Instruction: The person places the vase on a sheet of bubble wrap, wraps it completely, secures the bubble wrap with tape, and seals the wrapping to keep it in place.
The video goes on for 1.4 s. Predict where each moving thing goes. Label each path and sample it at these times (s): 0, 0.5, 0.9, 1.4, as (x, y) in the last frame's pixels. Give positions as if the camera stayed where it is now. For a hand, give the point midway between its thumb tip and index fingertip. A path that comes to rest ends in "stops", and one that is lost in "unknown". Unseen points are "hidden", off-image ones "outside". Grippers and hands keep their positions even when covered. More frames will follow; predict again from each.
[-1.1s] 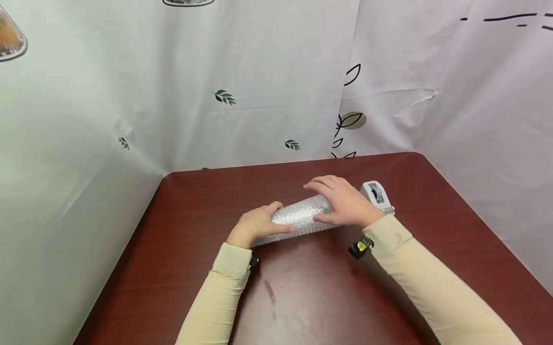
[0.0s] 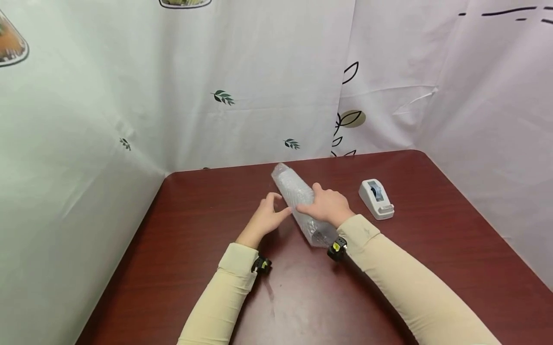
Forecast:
bubble-wrapped vase: (302, 202) (300, 200) (296, 195) (294, 191)
left hand: (282, 203) (286, 197) (285, 192) (284, 188)
right hand: (303, 199) (300, 194) (299, 190) (299, 185)

